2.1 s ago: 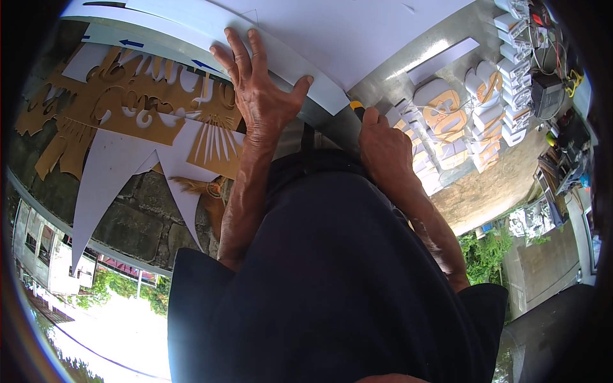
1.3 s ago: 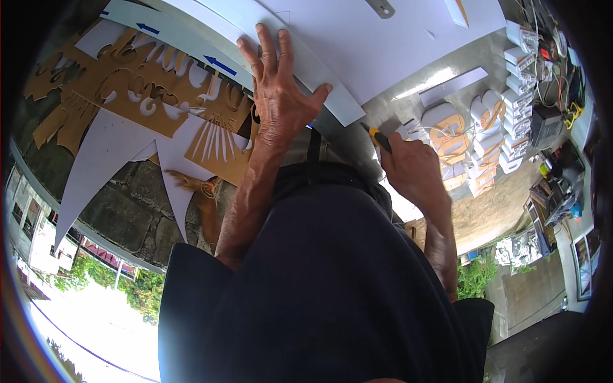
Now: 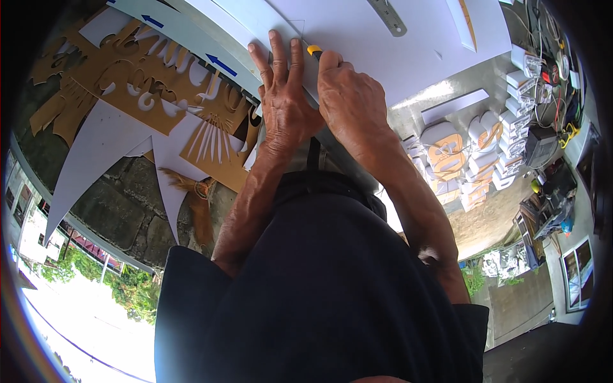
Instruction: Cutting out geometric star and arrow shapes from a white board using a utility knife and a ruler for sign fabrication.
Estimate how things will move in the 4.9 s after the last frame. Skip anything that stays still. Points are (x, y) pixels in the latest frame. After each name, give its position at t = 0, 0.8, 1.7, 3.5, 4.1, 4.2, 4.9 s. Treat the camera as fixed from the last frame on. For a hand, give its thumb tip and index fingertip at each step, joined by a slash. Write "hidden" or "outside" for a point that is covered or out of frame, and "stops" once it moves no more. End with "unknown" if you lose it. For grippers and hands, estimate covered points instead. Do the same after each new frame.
yellow and black utility knife: (318, 55) (364, 124) (379, 140) (330, 56) (348, 79) (355, 86) (382, 112)
long white straightedge strip: (269, 32) (278, 35) (277, 32) (279, 49) (281, 51) (282, 51) (289, 56)
left hand: (329, 96)/(297, 42) (328, 98)/(296, 41) (329, 95)/(297, 40) (325, 101)/(314, 55) (324, 101)/(311, 56) unknown
right hand: (326, 91)/(337, 65) (369, 145)/(378, 134) (383, 158)/(390, 155) (326, 72)/(341, 72) (349, 98)/(361, 98) (356, 104)/(368, 106) (361, 121)/(378, 122)

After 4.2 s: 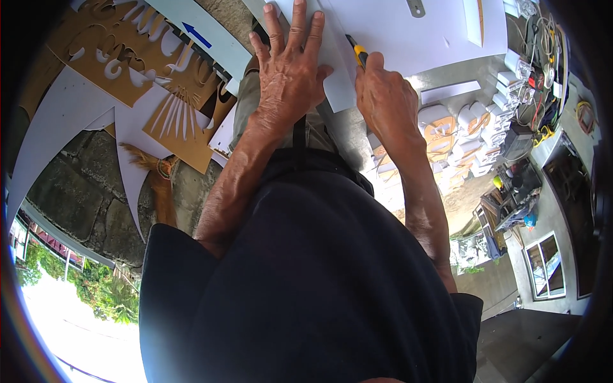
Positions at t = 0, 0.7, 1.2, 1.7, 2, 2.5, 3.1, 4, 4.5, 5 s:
yellow and black utility knife: (362, 56) (385, 86) (338, 116) (335, 108) (339, 110) (337, 110) (335, 111) (343, 108) stops
right hand: (360, 74)/(373, 77) (363, 92)/(379, 95) (332, 119)/(347, 110) (330, 115)/(355, 91) (334, 117)/(361, 93) stops

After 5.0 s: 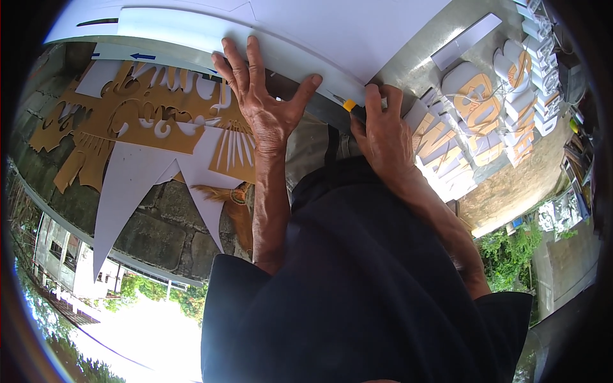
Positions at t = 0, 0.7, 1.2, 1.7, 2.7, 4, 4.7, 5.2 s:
yellow and black utility knife: (356, 110) (356, 108) (356, 108) (355, 107) (336, 54) (297, 39) (307, 44) (312, 44)
right hand: (356, 120)/(369, 89) (354, 118)/(364, 92) (354, 119)/(365, 91) (355, 120)/(367, 89) (335, 71)/(348, 61) (307, 58)/(321, 49) (315, 63)/(322, 45) (316, 65)/(325, 46)

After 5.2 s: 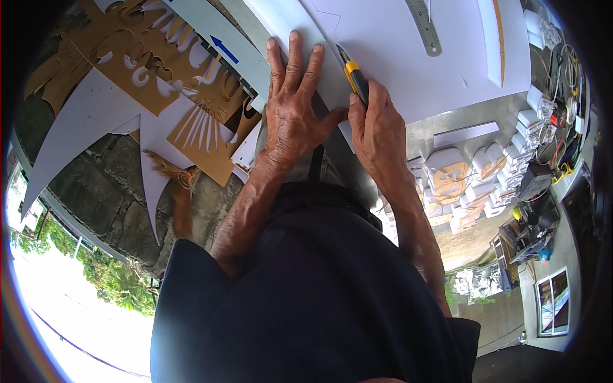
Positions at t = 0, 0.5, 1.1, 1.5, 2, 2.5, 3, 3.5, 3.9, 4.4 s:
yellow and black utility knife: (356, 79) (349, 74) (365, 125) (351, 131) (351, 130) (352, 129) (352, 130) (347, 131) (343, 131) hidden
left hand: (342, 110)/(323, 48) (340, 102)/(324, 47) (341, 115)/(320, 50) (332, 112)/(320, 50) (326, 105)/(305, 56) (329, 106)/(312, 50) (331, 104)/(314, 44) (332, 103)/(313, 44) unknown
right hand: (350, 99)/(365, 87) (344, 95)/(361, 87) (348, 127)/(374, 111) (340, 137)/(369, 114) (342, 137)/(368, 113) (342, 136)/(370, 114) (341, 135)/(370, 115) (340, 141)/(368, 115) (339, 144)/(366, 117) unknown

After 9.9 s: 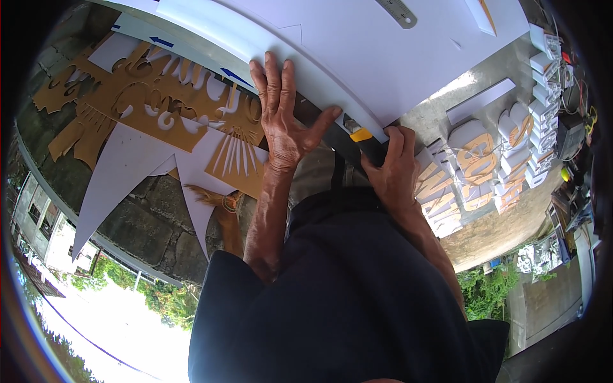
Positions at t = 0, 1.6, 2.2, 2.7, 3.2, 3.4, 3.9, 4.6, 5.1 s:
yellow and black utility knife: (367, 144) (366, 144) (366, 142) (365, 142) (368, 140) (369, 124) (334, 71) (323, 68) (328, 77)
right hand: (365, 155)/(388, 127) (362, 155)/(385, 128) (362, 154)/(384, 129) (362, 154)/(384, 128) (365, 154)/(387, 131) (361, 138)/(381, 121) (335, 90)/(355, 91) (329, 91)/(346, 92) (334, 101)/(350, 101)

